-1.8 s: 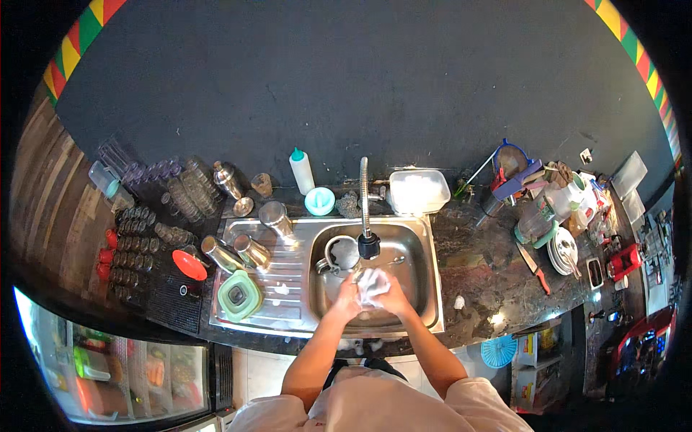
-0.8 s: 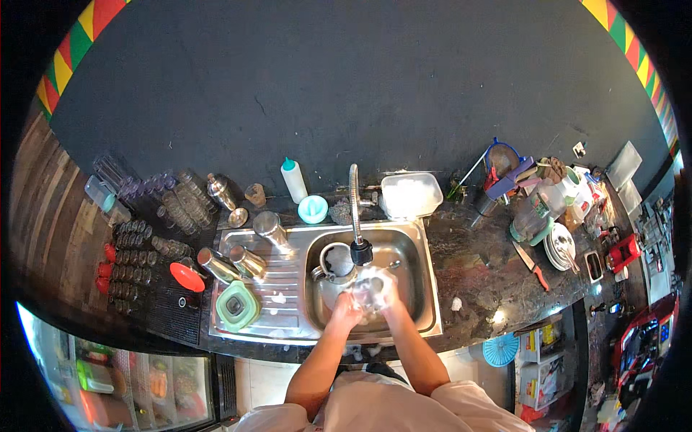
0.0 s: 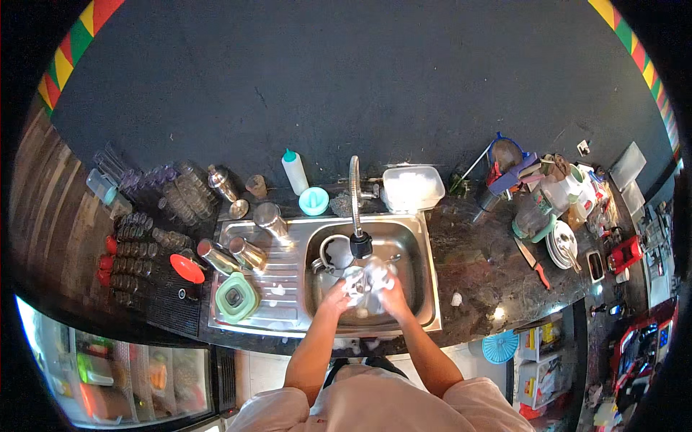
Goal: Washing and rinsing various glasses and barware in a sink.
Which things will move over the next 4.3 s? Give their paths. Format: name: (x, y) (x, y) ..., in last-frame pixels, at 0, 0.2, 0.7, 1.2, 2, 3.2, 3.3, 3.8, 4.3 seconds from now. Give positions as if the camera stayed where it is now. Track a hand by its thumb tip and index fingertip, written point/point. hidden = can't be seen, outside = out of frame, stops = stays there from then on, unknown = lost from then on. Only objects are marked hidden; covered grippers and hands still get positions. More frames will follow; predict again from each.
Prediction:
clear drinking glass: (360, 285) (362, 284) (358, 283) (358, 292) (351, 298) (359, 289) (358, 290) (369, 283) (364, 282)
soapy sponge: (377, 276) (377, 278) (369, 299) (366, 307) (364, 309) (364, 301) (367, 299) (387, 270) (380, 275)
left hand: (350, 271)/(359, 272) (357, 267)/(367, 272) (340, 264)/(347, 263) (352, 269)/(359, 271) (339, 276)/(344, 280) (357, 278)/(360, 279) (353, 274)/(358, 275) (370, 282)/(366, 271) (353, 265)/(370, 265)
right hand: (374, 279)/(374, 263) (377, 276)/(370, 273) (367, 291)/(361, 283) (360, 301)/(357, 292) (356, 310)/(353, 295) (359, 303)/(359, 296) (364, 299)/(361, 295) (370, 277)/(377, 260) (370, 272)/(372, 260)

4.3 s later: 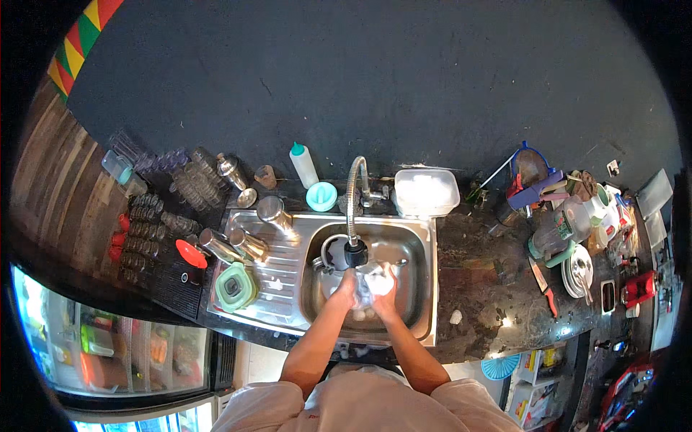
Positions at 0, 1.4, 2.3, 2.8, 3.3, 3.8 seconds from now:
clear drinking glass: (364, 285) (357, 284) (339, 283) (334, 288) (343, 283) (379, 276)
soapy sponge: (379, 282) (365, 278) (407, 185) (401, 190) stops
left hand: (356, 266)/(373, 268) (348, 267)/(359, 263) (330, 271)/(335, 267) (324, 279)/(332, 273) (335, 274)/(340, 268) (365, 264)/(374, 261)
right hand: (368, 278)/(372, 265) (355, 274)/(359, 270) (405, 193)/(407, 182) (381, 197)/(382, 198) (380, 229)/(382, 229) (387, 269)/(380, 265)

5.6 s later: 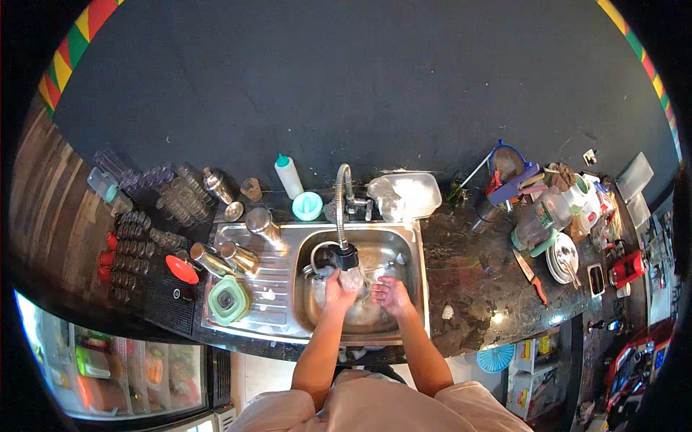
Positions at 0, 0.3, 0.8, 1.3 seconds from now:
left hand: (345, 270)/(350, 267) (342, 269)/(351, 265) (340, 268)/(347, 266) (327, 266)/(340, 263)
right hand: (387, 279)/(378, 280) (374, 278)/(367, 280) (359, 281)/(352, 282) (346, 287)/(353, 268)

